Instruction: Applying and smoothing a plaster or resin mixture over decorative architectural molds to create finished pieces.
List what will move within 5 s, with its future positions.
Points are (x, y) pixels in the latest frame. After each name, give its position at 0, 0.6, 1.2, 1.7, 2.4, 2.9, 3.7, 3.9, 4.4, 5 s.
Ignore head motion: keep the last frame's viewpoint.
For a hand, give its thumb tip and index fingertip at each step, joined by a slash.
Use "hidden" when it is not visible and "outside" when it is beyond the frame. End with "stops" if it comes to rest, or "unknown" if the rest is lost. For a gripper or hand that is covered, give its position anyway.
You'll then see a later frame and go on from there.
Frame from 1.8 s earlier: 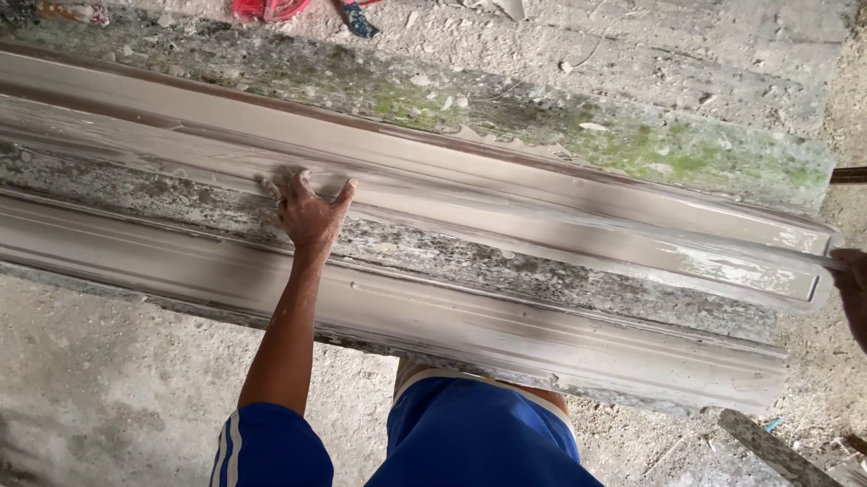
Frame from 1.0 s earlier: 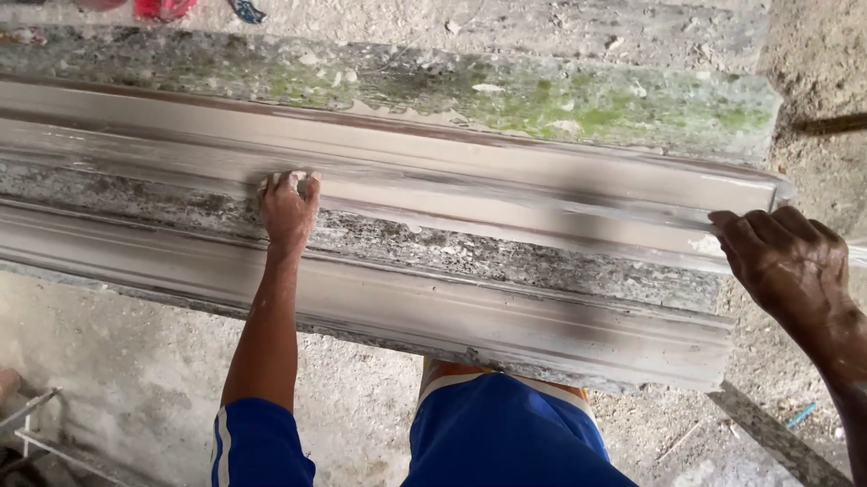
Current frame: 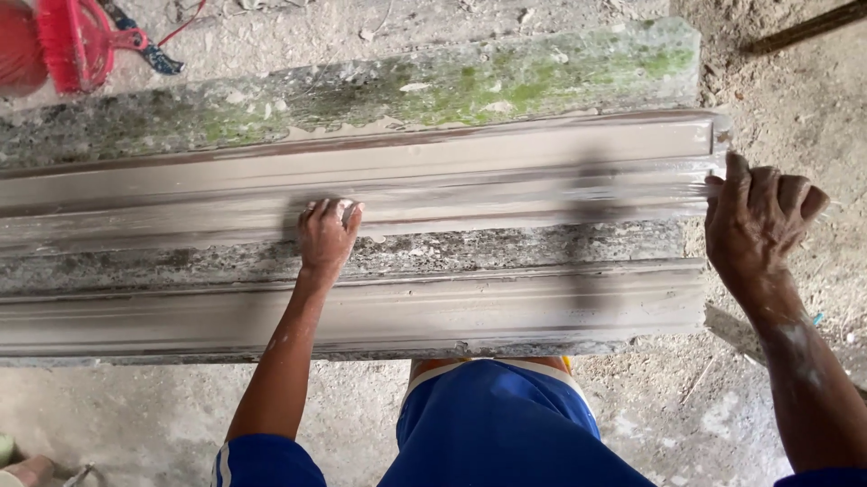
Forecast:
bundle of white fiberglass strands: (393, 202) (434, 203) (464, 200) (498, 198) (521, 195) (483, 197) (496, 192) (508, 191) (516, 186) (483, 191)
left hand: (360, 207)/(343, 200) (450, 207)/(448, 196) (535, 199)/(541, 186) (587, 198)/(596, 182) (623, 199)/(633, 180) (608, 228)/(592, 182) (675, 195)/(688, 137) (686, 196)/(704, 162) (642, 197)/(667, 167) (645, 228)/(660, 194)
right hand: (723, 167)/(737, 159) (722, 176)/(746, 159) (730, 174)/(762, 157) (720, 177)/(752, 162) (637, 223)/(670, 187) (642, 215)/(689, 175) (700, 220)/(729, 207) (692, 202)/(669, 206) (651, 202)/(677, 162) (664, 217)/(677, 180)

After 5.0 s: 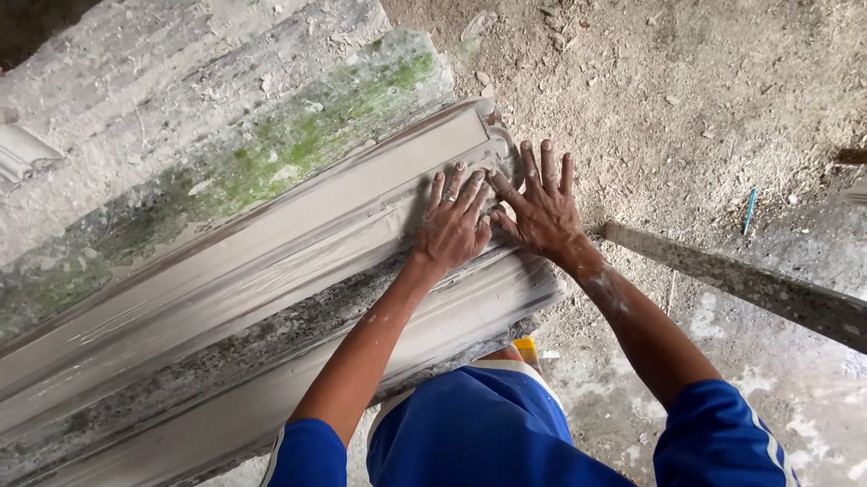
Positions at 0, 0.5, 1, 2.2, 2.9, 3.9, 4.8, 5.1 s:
bundle of white fiberglass strands: (312, 257) (113, 347) stops
left hand: (485, 221)/(486, 184) (389, 270)/(355, 239) (287, 325)/(246, 309) outside outside outside outside outside
right hand: (488, 209)/(487, 169) (432, 226)/(451, 173) (316, 312)/(311, 267) (114, 412)/(77, 388) outside outside outside outside

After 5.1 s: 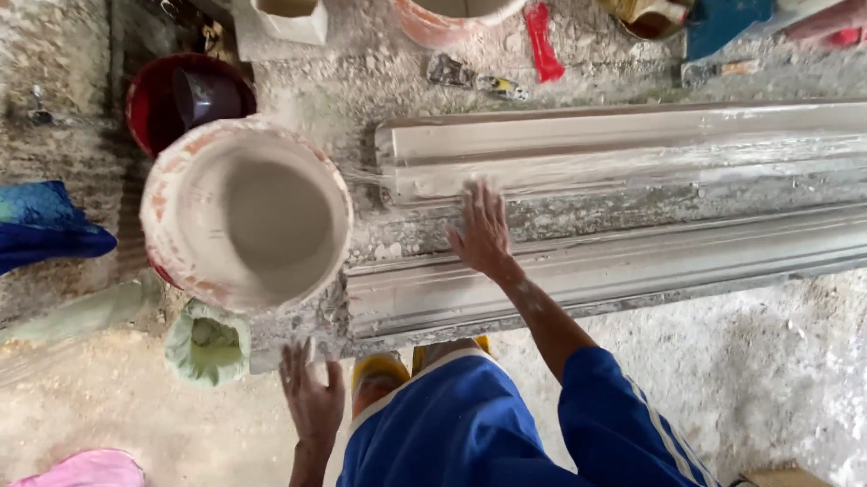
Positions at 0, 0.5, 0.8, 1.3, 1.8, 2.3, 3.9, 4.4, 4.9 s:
left hand: (330, 360)/(312, 339) (420, 297)/(405, 273) (494, 232)/(492, 202) (516, 206)/(501, 169) (497, 207)/(490, 170) (448, 218)/(433, 183) unknown
right hand: (447, 225)/(465, 189) (511, 211)/(535, 178) (534, 222)/(560, 186) (595, 191)/(631, 161) (559, 187)/(586, 150) (629, 180)/(665, 151) unknown

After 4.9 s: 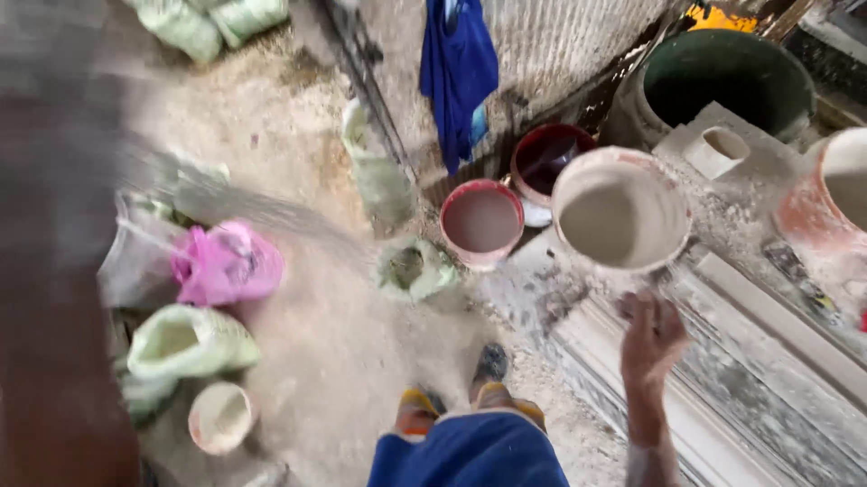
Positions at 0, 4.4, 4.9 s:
bundle of white fiberglass strands: (203, 192) outside outside
left hand: (52, 75)/(74, 31) (651, 227)/(647, 190) (818, 425)/(824, 400)

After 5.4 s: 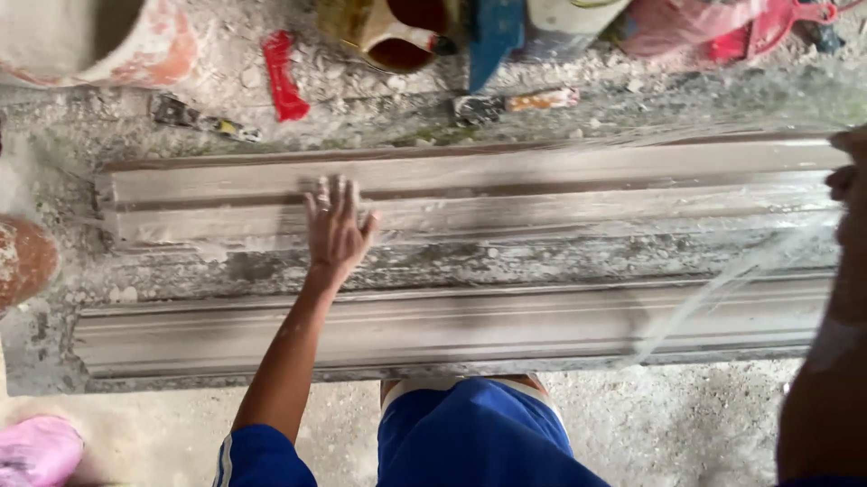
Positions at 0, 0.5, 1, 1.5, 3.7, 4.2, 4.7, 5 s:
bundle of white fiberglass strands: (677, 141) (807, 195) (812, 191) (760, 188) (709, 157) (755, 161) outside outside
left hand: (376, 212)/(352, 179) (471, 205)/(450, 170) (535, 194)/(524, 176) (573, 173)/(568, 171) (643, 164)/(637, 172) (692, 167)/(677, 181) (730, 165)/(713, 162) (776, 166)/(757, 170)

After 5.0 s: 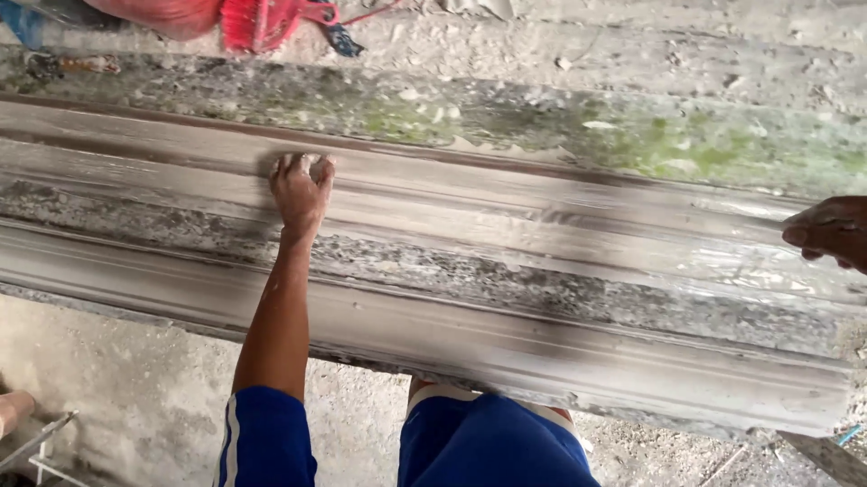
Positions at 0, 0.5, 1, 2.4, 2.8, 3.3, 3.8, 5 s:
bundle of white fiberglass strands: (406, 173) (428, 172) (477, 175) (649, 207) (677, 209) (689, 208) stops
left hand: (328, 160)/(313, 161) (400, 172)/(376, 166) (509, 189)/(500, 182) (711, 227)/(712, 221) (752, 232)/(751, 225) (777, 257)/(781, 214) (836, 277)/(848, 236) (826, 257)/(865, 223)
right hand: (791, 230)/(788, 223) (843, 231)/(845, 227) outside (836, 262)/(845, 246) (844, 277)/(866, 267) (801, 279)/(839, 241) (861, 292)/outside (865, 259)/outside

